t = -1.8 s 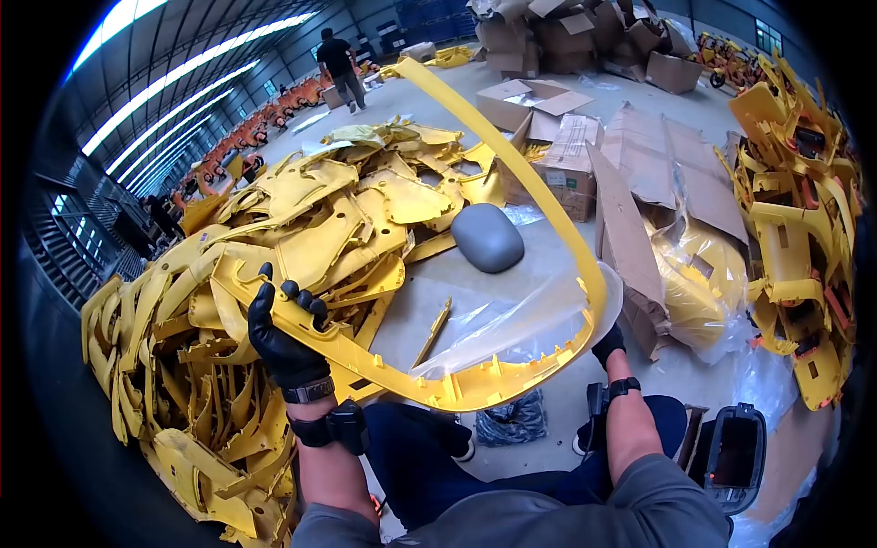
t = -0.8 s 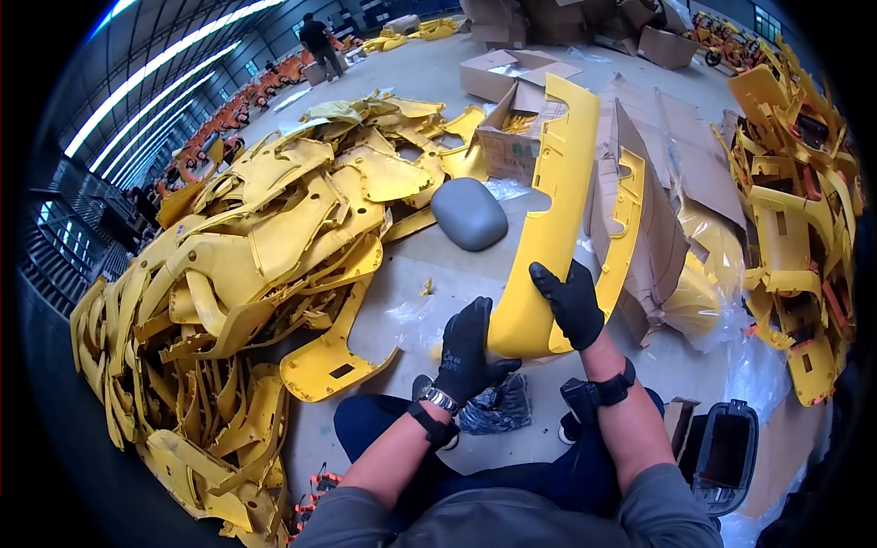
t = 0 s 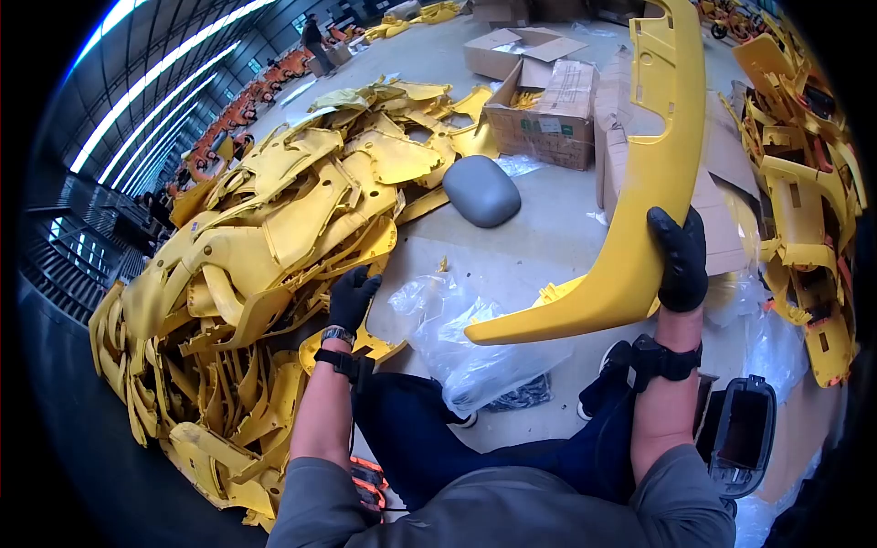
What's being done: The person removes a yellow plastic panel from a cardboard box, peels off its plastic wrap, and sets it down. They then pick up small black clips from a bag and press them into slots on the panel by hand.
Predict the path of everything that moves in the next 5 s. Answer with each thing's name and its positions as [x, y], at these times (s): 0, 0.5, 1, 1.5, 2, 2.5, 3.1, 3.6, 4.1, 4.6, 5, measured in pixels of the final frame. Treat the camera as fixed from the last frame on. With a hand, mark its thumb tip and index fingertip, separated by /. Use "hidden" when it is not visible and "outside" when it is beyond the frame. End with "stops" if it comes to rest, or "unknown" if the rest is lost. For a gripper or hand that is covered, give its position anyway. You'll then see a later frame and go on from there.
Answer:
yellow U-shaped plastic panel: [637, 247] [542, 242] [398, 214] [409, 226] [447, 271] [455, 264] [489, 231] [505, 259] [568, 297] [575, 319] [572, 334]
clear plastic wrap: [466, 342] [496, 360] [497, 357] [616, 242] [774, 483] [732, 543] [768, 490] stops
left hand: [379, 282]/[368, 269] [512, 320]/[501, 298] [424, 260]/[416, 257] [414, 261]/[409, 248] [449, 272]/[445, 265] [442, 275]/[439, 263] [480, 295]/[463, 277] [503, 329]/[497, 300] [484, 300]/[475, 284] stops
right hand: [655, 210]/[642, 195] [555, 244]/[551, 216] [520, 387]/[514, 352] [729, 203]/[724, 191] unknown

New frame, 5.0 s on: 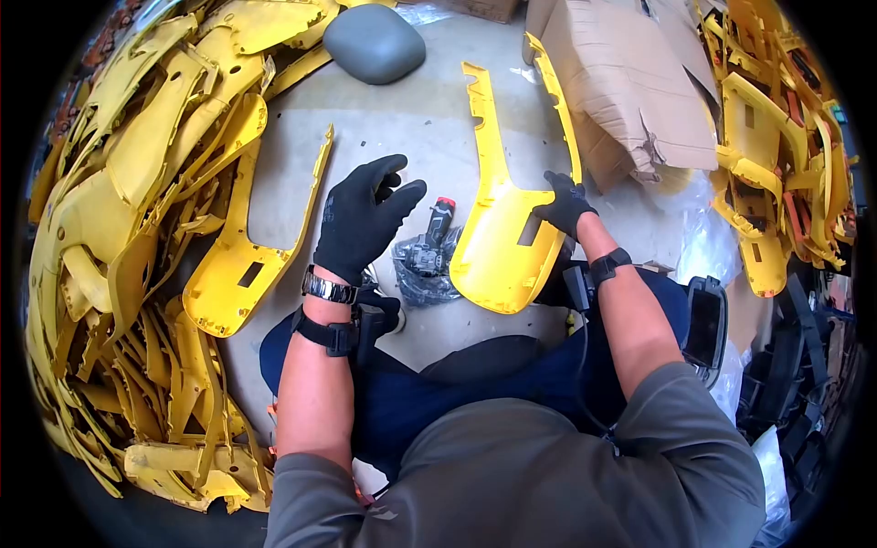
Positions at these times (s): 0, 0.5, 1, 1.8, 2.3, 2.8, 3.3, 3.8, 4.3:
yellow U-shaped plastic panel: [521, 215] [525, 214] [527, 221] [568, 156] [567, 123] [556, 116] [483, 126] [390, 227] [359, 250]
black and red cordless drill: [433, 237] [433, 237] [433, 237] [433, 237] [433, 237] [471, 227] [474, 221] stops
plastic bag of black clips: [429, 271] [429, 271] [429, 271] [429, 271] [441, 265] [461, 256] [469, 253] [477, 250] [477, 250]
left hand: [416, 190]/[401, 164] [397, 182]/[383, 163] [408, 188]/[393, 167] [390, 226]/[381, 238] [420, 248]/[398, 260] [451, 236]/[439, 245] [365, 161]/[397, 168] [356, 234]/[345, 237] [377, 194]/[359, 177]
right hand: [537, 213]/[547, 176] [547, 190]/[574, 154] [550, 208]/[579, 167] [610, 127]/[613, 81] [651, 126]/[666, 91] [638, 114]/[653, 84] [602, 118]/[598, 76] [536, 168]/[532, 135] [518, 155]/[473, 162]

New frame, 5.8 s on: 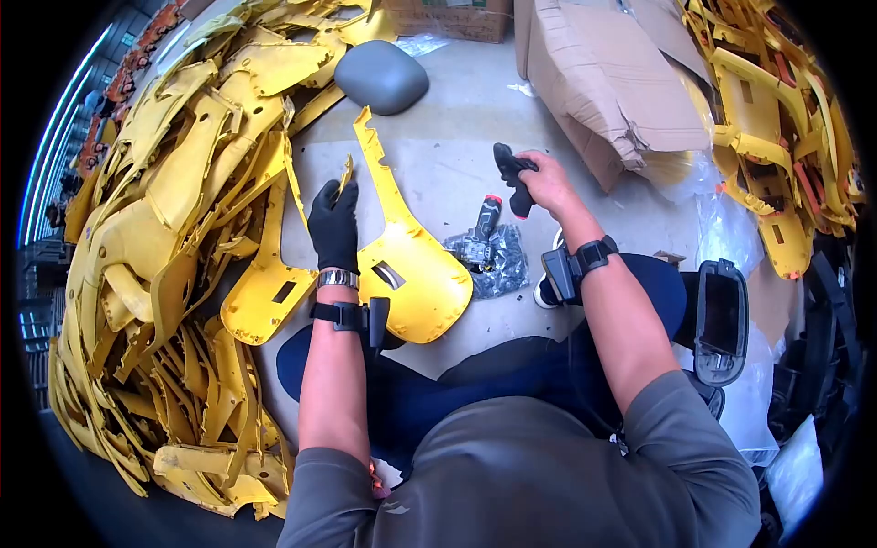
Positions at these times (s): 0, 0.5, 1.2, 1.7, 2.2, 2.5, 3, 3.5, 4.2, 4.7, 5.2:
yellow U-shaped plastic panel: [389, 264] [387, 263] [372, 236] [315, 169] [311, 180] [309, 176] [332, 146] [382, 91] [302, 134] [339, 121] [347, 114]
black and red cordless drill: [482, 233] [482, 233] [482, 233] [484, 224] [489, 179] [505, 184] stops
black work glove: [514, 175] [549, 190] stops
left hand: [353, 186]/[340, 183] [351, 276]/[346, 277] [337, 241]/[329, 234] [251, 217]/[261, 216] [257, 224]/[258, 218] [249, 223]/[253, 217] [272, 190]/[277, 185] [301, 175]/[314, 160] [291, 215]/[283, 207] [338, 178]/[333, 174] [332, 170]/[335, 166]
right hand: [524, 175]/[515, 157] [489, 255]/[494, 229] [482, 250]/[482, 228] [479, 229]/[474, 228] [497, 195]/[486, 186] [487, 261]/[483, 261] [475, 142]/[459, 165] [538, 137]/[536, 134] [475, 227]/[479, 235] [485, 258]/[483, 252] [484, 256]/[483, 249]

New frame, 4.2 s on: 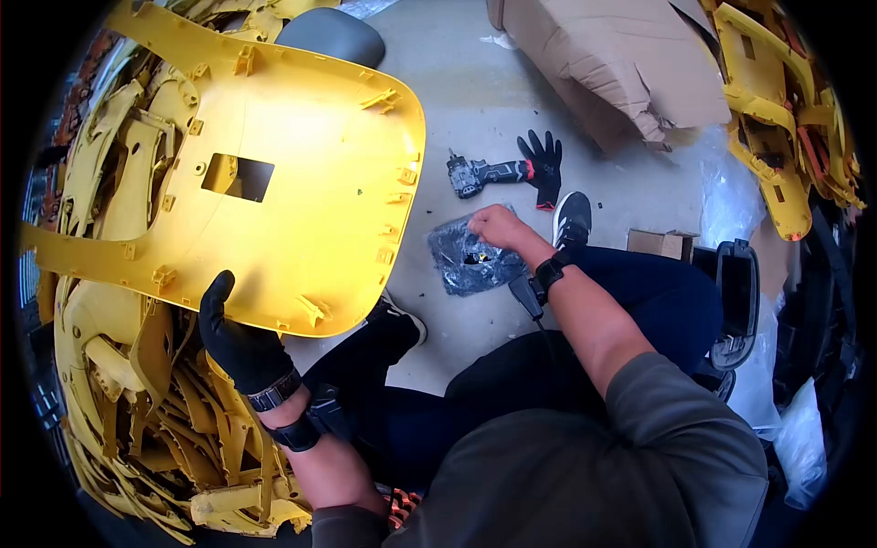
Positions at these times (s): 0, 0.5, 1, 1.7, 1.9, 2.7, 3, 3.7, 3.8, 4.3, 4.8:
yellow U-shaped plastic panel: [223, 173] [267, 143] [275, 131] [285, 137] [284, 138] [285, 90] [324, 76] [308, 95] [302, 102] [294, 114] [282, 117]
bunch of small black clips: hidden hidden hidden hidden hidden [515, 44] [501, 149] [481, 195] [474, 201] [470, 195] [464, 200]
left hand: [239, 289]/[226, 278] [281, 237]/[275, 224] [270, 228]/[274, 216] [274, 235]/[277, 222] [272, 231]/[272, 218] [278, 209]/[268, 181] [295, 210]/[288, 174] [277, 226]/[283, 214] [272, 231]/[276, 219] [272, 244]/[265, 209] [258, 238]/[259, 212]
right hand: [466, 225]/[471, 232] [479, 251]/[475, 242] [478, 248]/[475, 239] [473, 243]/[469, 228] [480, 243]/[476, 231] [531, 53]/[516, 40] [524, 128]/[511, 118] [486, 166]/[478, 156] [479, 172]/[471, 162] [484, 170]/[467, 162] [482, 165]/[457, 146]

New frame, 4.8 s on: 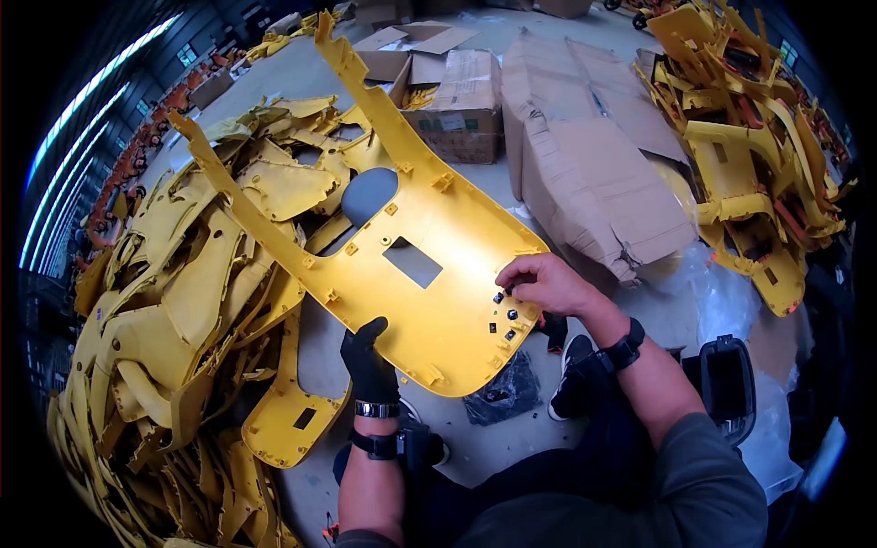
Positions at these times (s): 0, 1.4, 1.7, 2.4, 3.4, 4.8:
bunch of small black clips: [503, 314] [497, 321] [491, 309] [487, 334] [491, 322] [487, 321]
right hand: [513, 294]/[500, 284] [500, 307]/[493, 305] [504, 307]/[496, 307] [487, 338]/[481, 338] [492, 342]/[487, 336] [489, 364]/[482, 362]

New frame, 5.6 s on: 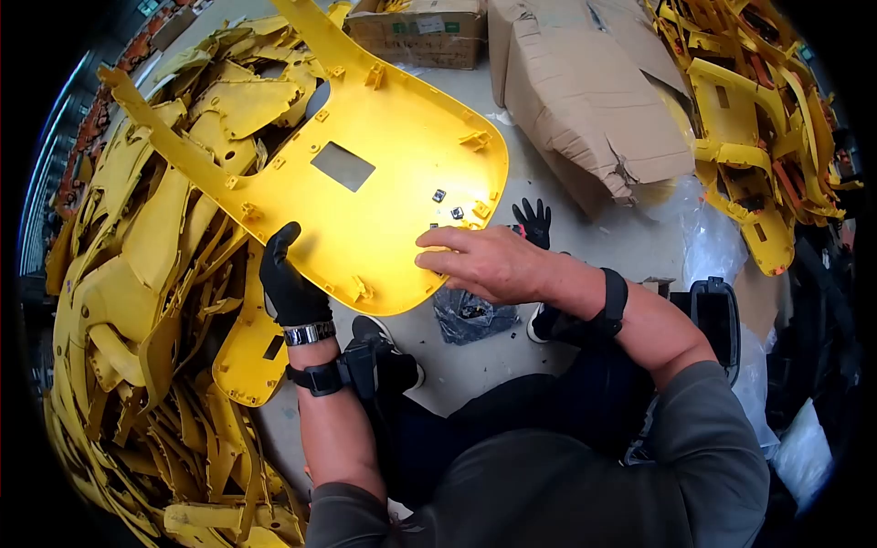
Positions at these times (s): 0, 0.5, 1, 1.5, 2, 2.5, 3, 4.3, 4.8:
yellow U-shaped plastic panel: [333, 159] [275, 193] [295, 202] [296, 194] [309, 177] [323, 169] [317, 164] [324, 159] [327, 162]
bunch of small black clips: [444, 214] [388, 229] [403, 245] [401, 244] [412, 254] [439, 260] [440, 234] [455, 231] [455, 241]
left hand: [289, 240]/[295, 229] [263, 285]/[260, 276] [280, 294]/[272, 287] [268, 286]/[280, 274] [284, 248]/[291, 237] [296, 241]/[298, 231] [280, 242]/[293, 231] stops
right hand: [451, 283]/[438, 269] [490, 268]/[486, 267] [476, 309]/[477, 310] [487, 296]/[486, 297] [467, 202]/[466, 194] [442, 251]/[446, 243] [477, 186]/[471, 190] [477, 219]/[467, 213] [469, 234]/[461, 231]

